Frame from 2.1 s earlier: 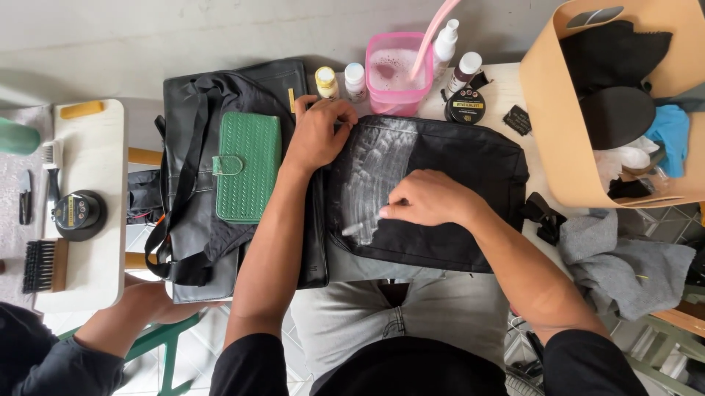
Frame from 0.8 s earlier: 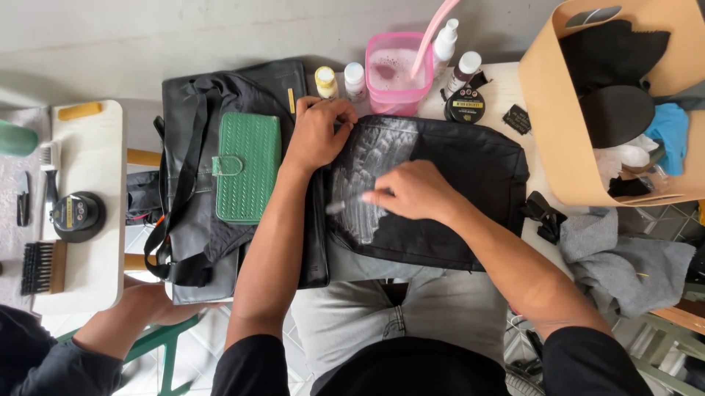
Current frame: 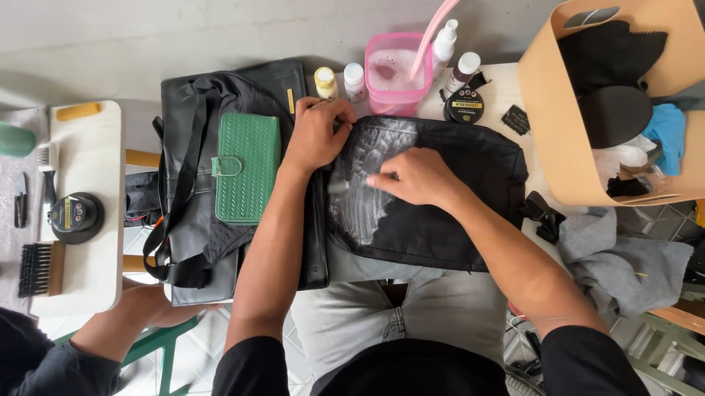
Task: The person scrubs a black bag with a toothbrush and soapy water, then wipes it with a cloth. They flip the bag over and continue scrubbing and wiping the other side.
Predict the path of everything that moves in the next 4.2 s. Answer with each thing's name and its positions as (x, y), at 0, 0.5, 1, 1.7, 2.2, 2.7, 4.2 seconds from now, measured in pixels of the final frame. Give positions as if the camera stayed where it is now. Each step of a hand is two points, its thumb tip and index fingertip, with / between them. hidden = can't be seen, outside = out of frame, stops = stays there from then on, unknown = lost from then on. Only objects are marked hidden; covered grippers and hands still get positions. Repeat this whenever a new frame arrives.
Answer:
clear toothbrush: (361, 181) (368, 167) (374, 153) (389, 158) (405, 221) (389, 192) (411, 230)
right hand: (370, 177)/(392, 188) (378, 166)/(401, 177) (380, 151)/(405, 166) (401, 155)/(423, 176) (410, 214)/(430, 222) (398, 184)/(419, 197) (426, 225)/(446, 236)

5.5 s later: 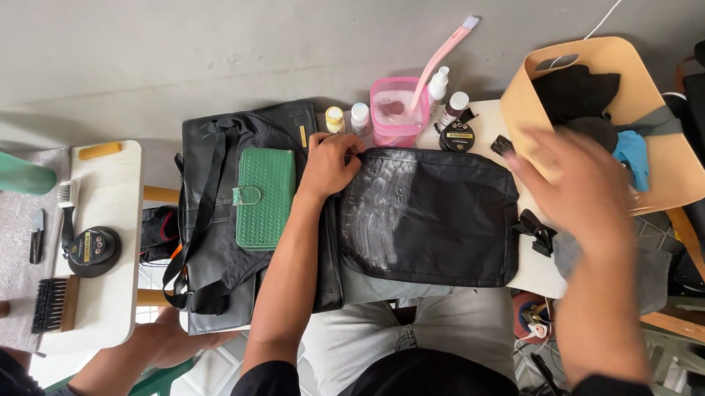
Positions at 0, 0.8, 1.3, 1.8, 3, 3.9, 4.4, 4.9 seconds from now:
black fabric bag: (428, 217) (442, 223) (442, 223) (442, 223) (442, 223) (428, 215) stops
gray cloth: (643, 270) (579, 330) (518, 343) (529, 354) (582, 273) (464, 250) (456, 254) (459, 257)
left hand: (352, 162)/(359, 153) (508, 302)/(529, 239) (504, 335)/(495, 311) (501, 326)/(523, 309) (442, 217)/(436, 194) (348, 161)/(355, 158) (343, 161)/(347, 167) (343, 157)/(353, 156)
right hand: (512, 157)/(522, 132) (602, 368)/(626, 323) (553, 322)/(543, 319) (554, 360)/(532, 326) (633, 252)/(613, 206) (384, 199)/(412, 167) (363, 222)/(359, 170) (378, 189)/(369, 164)

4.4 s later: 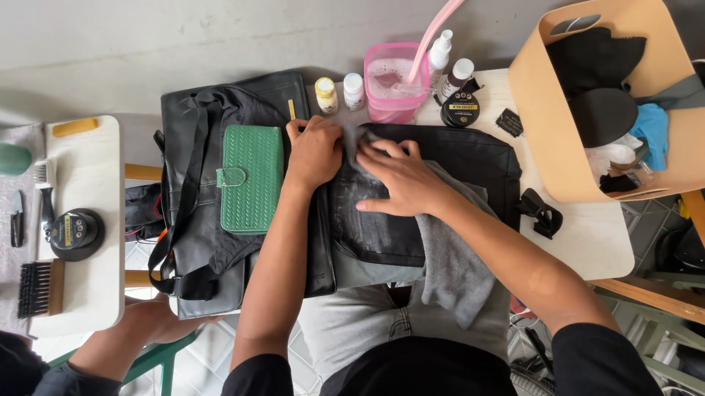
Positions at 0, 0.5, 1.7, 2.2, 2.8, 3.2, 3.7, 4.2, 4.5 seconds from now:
gray cloth: (454, 244) (455, 246) (454, 249) (453, 248) (451, 247) (449, 246) (448, 246) (446, 235) (455, 260)
left hand: (337, 138)/(341, 145) (336, 134)/(348, 133) stops
right hand: (357, 205)/(353, 149) (373, 170)/(365, 142) (362, 179)/(376, 139) (359, 185)/(362, 143) (366, 274)/(343, 241) (341, 221)/(348, 165) (341, 205)/(351, 154) (357, 254)/(345, 247) (403, 242)/(384, 253)

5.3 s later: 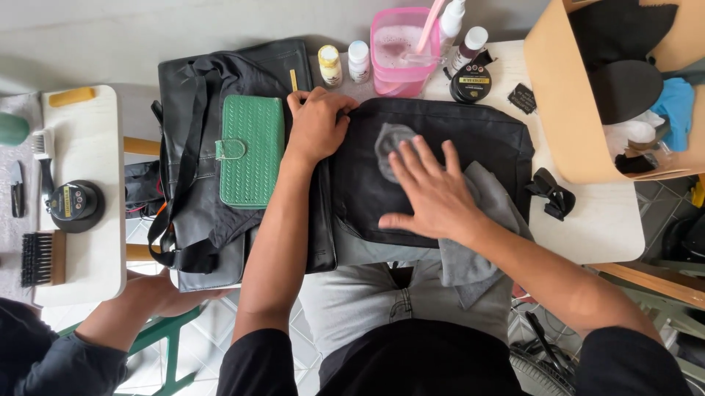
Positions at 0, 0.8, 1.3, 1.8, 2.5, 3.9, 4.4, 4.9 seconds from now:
black fabric bag: (432, 173) (432, 172) (435, 173) (438, 176) (439, 175) (501, 151) (412, 194) (423, 191)
gray cloth: (474, 225) (462, 216) (501, 268) (634, 234) (642, 232) stops
left hand: (346, 119)/(353, 108) (346, 119)/(352, 107) (342, 119)/(355, 108) (387, 153)/(389, 124) (420, 241)/(408, 198) (366, 153)/(363, 134) (383, 99)/(406, 120) (382, 147)/(407, 123)
right hand: (380, 224)/(391, 156) (365, 247)/(354, 183) (523, 264)/(500, 255) (698, 260)/outside (495, 245)/(512, 197) (604, 215)/(671, 183) (393, 315)/(381, 240) (421, 240)/(454, 170)

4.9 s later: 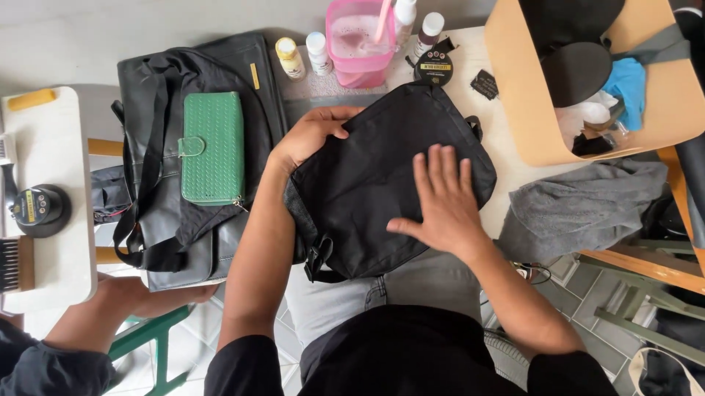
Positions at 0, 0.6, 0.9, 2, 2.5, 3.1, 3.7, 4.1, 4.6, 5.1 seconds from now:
black fabric bag: (388, 181) (390, 183) (390, 184) (390, 187) (389, 188) (383, 197) (373, 153) (379, 167) (391, 177) (396, 180)
left hand: (344, 140)/(368, 114) (345, 142)/(368, 121) (347, 136)/(367, 118) (355, 111)/(371, 120) (360, 131)/(374, 128) (372, 152)/(384, 131) (287, 175)/(280, 118) (321, 267)/(313, 269) (351, 223)/(351, 196) (397, 167)/(395, 113)
right hand: (386, 230)/(416, 159) (376, 218)/(393, 146) (371, 211)/(378, 153) (334, 241)/(333, 167) (321, 314)/(298, 221) (438, 211)/(447, 184) (463, 197)/(478, 162) (435, 97)/(419, 61) (393, 186)/(408, 130) (397, 162)/(412, 130)

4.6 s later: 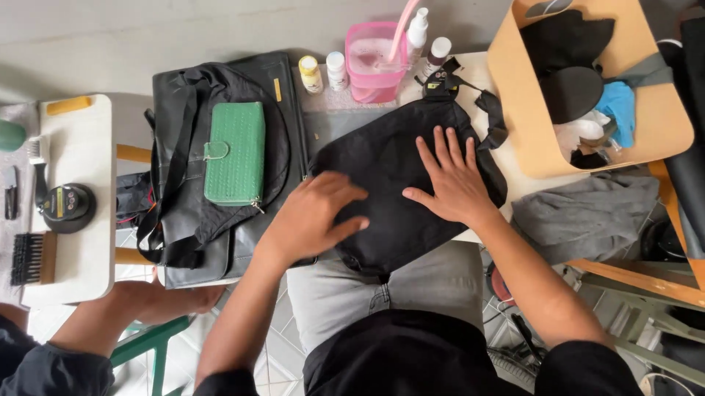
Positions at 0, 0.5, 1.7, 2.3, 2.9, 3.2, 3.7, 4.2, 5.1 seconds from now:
black fabric bag: (402, 185) (406, 188) (396, 195) stops
clear toothbrush: (394, 67) (394, 67) (415, 73) (401, 135) (393, 152) (396, 143) (387, 158) (383, 162) (382, 151)
left hand: (366, 223)/(366, 199) (407, 176)/(406, 127) (359, 144)/(365, 139) (347, 148)/(361, 146) (351, 141)/(368, 140) (354, 142)/(368, 141) (354, 141)/(368, 143) (352, 140)/(368, 141) (357, 105)/(361, 139)
right hand: (404, 192)/(418, 141) (408, 171)/(422, 141) (449, 86)/(434, 95) (434, 136)/(422, 138) (416, 148)/(410, 141) (413, 150)/(405, 144) (410, 156)/(402, 150) (406, 157)/(398, 152) (400, 159)/(391, 153)

